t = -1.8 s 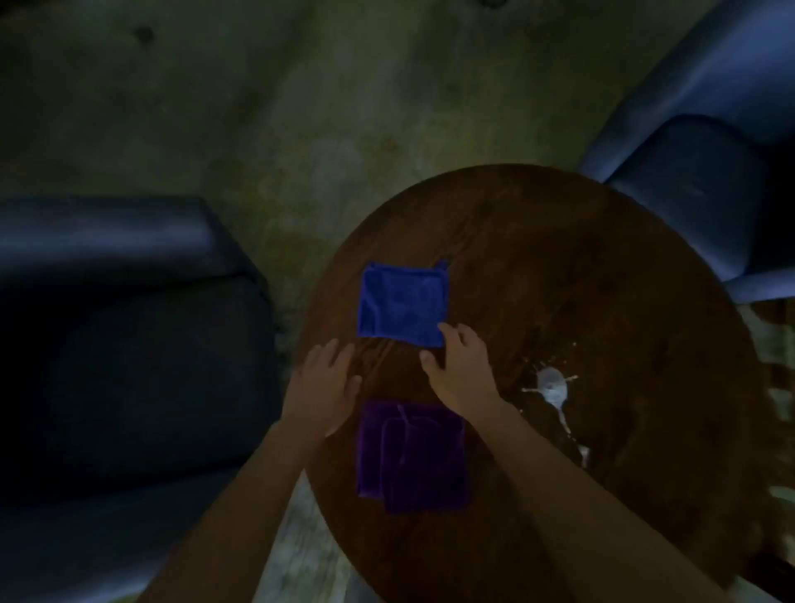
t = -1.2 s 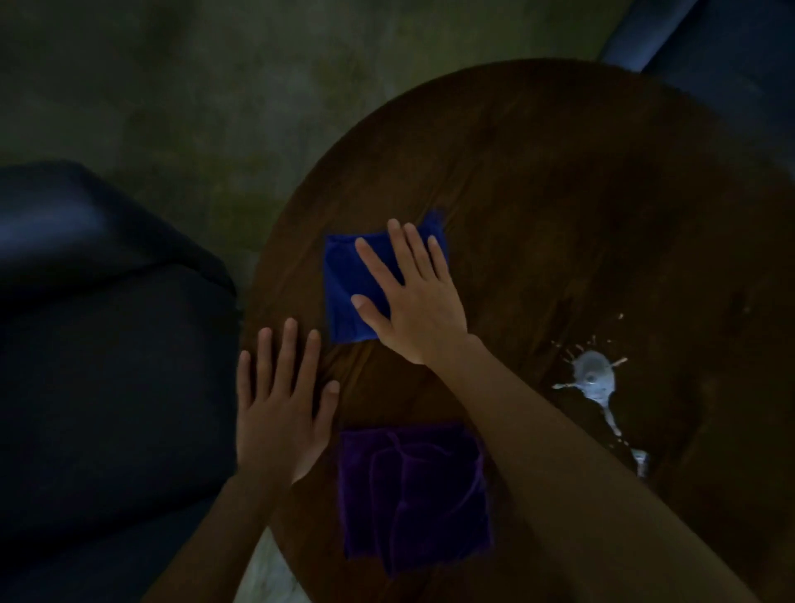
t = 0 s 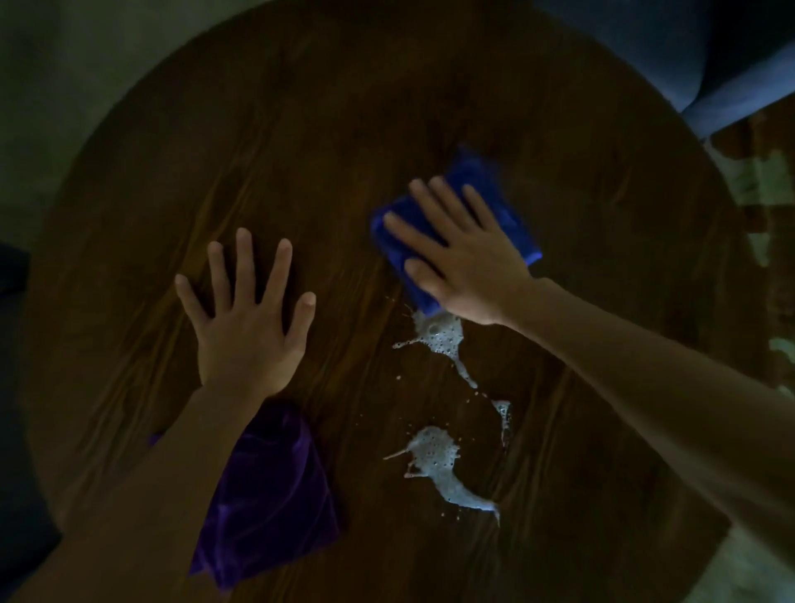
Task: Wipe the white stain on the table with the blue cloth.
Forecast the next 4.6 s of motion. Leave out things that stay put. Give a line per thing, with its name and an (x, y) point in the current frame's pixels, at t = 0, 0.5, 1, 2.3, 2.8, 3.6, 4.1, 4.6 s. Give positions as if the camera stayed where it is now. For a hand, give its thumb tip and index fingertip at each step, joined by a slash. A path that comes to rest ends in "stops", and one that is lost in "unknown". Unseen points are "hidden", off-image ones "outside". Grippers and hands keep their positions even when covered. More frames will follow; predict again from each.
blue cloth: (456, 234) (460, 196) (559, 205) (465, 290) (593, 216) (631, 259) (669, 205) (588, 419)
left hand: (305, 293)/(277, 241) (305, 292)/(276, 242) (306, 294)/(277, 243) (307, 293)/(278, 242) (310, 292)/(279, 241) (411, 354)/(381, 303) stops
right hand: (407, 263)/(391, 216) (415, 221)/(395, 176) (512, 213)/(517, 166) (418, 315)/(404, 262) (542, 233)/(538, 188) (576, 264)/(578, 212) (615, 213)/(618, 160) (560, 451)/(520, 413)

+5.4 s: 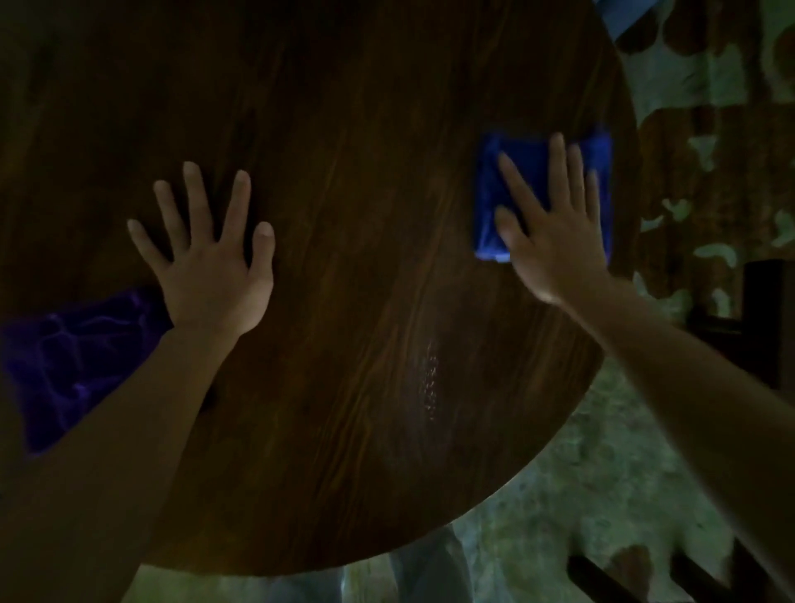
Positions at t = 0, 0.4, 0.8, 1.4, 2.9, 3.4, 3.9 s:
blue cloth: (543, 198) (407, 257) (424, 477) (432, 457) (468, 96) (544, 209) (425, 415)
left hand: (263, 222)/(234, 172) (259, 222)/(232, 172) (263, 222)/(234, 172) (267, 223)/(235, 171) (102, 219)/(70, 170) unknown
right hand: (498, 203)/(507, 151) (371, 281)/(345, 228) (414, 525)/(365, 495) (436, 502)/(385, 478) (407, 75)/(435, 24) (510, 237)/(504, 185) (377, 439)/(372, 384)

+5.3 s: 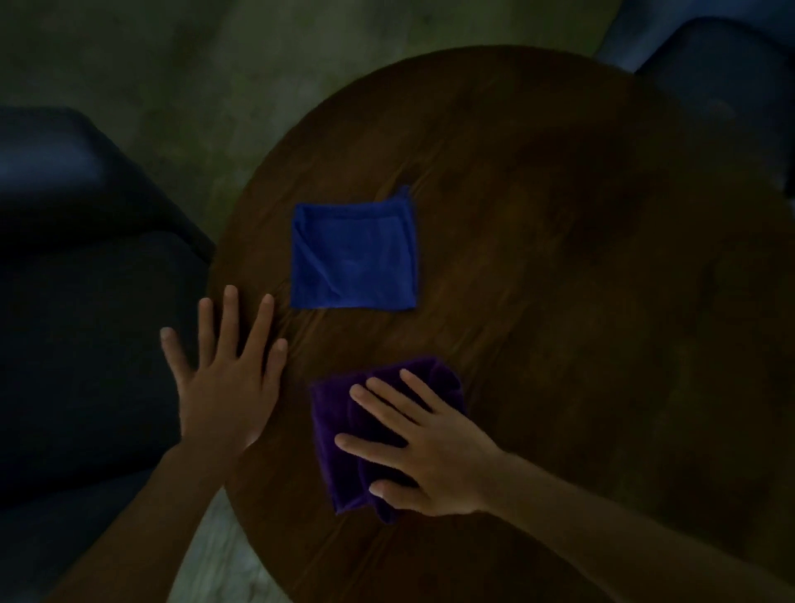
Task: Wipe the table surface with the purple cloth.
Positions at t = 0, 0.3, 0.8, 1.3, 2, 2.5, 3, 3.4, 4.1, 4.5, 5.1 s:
purple cloth: (388, 436) (494, 280) (551, 472) (613, 443) (700, 489) outside outside (646, 475) (544, 447) (648, 264) (499, 417)
left hand: (278, 342)/(262, 299) (380, 379)/(354, 330) (456, 354)/(429, 309) (480, 377)/(454, 329) (573, 411)/(551, 353) (577, 410)/(555, 353) (567, 414)/(550, 355) (442, 423)/(415, 366) (395, 403)/(374, 345) (392, 401)/(372, 345) (330, 400)/(314, 345)
right hand: (373, 480)/(336, 426) (483, 304)/(452, 265) (565, 521)/(517, 490) (568, 490)/(550, 428) (638, 532)/(627, 468) (793, 410)/outside outside/(607, 597) (578, 506)/(581, 445) (507, 504)/(488, 437) (609, 280)/(619, 237) (519, 448)/(482, 408)

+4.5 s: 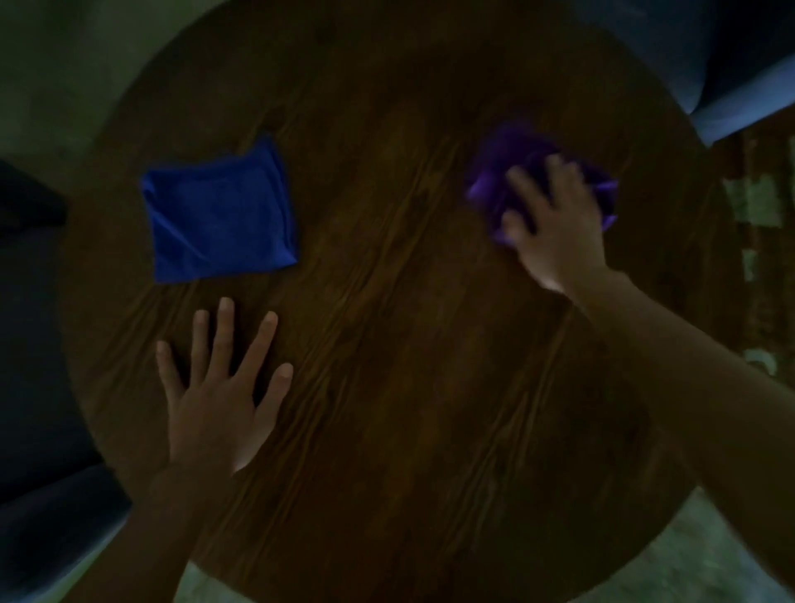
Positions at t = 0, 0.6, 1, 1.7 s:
purple cloth: (540, 191) (404, 366) (369, 275) (231, 398)
left hand: (283, 366)/(263, 313) (221, 374)/(202, 320) (172, 383)/(156, 333) (143, 443)/(138, 390)
right hand: (505, 213)/(512, 167) (425, 393)/(388, 360) (327, 317)/(340, 264) (229, 461)/(190, 412)

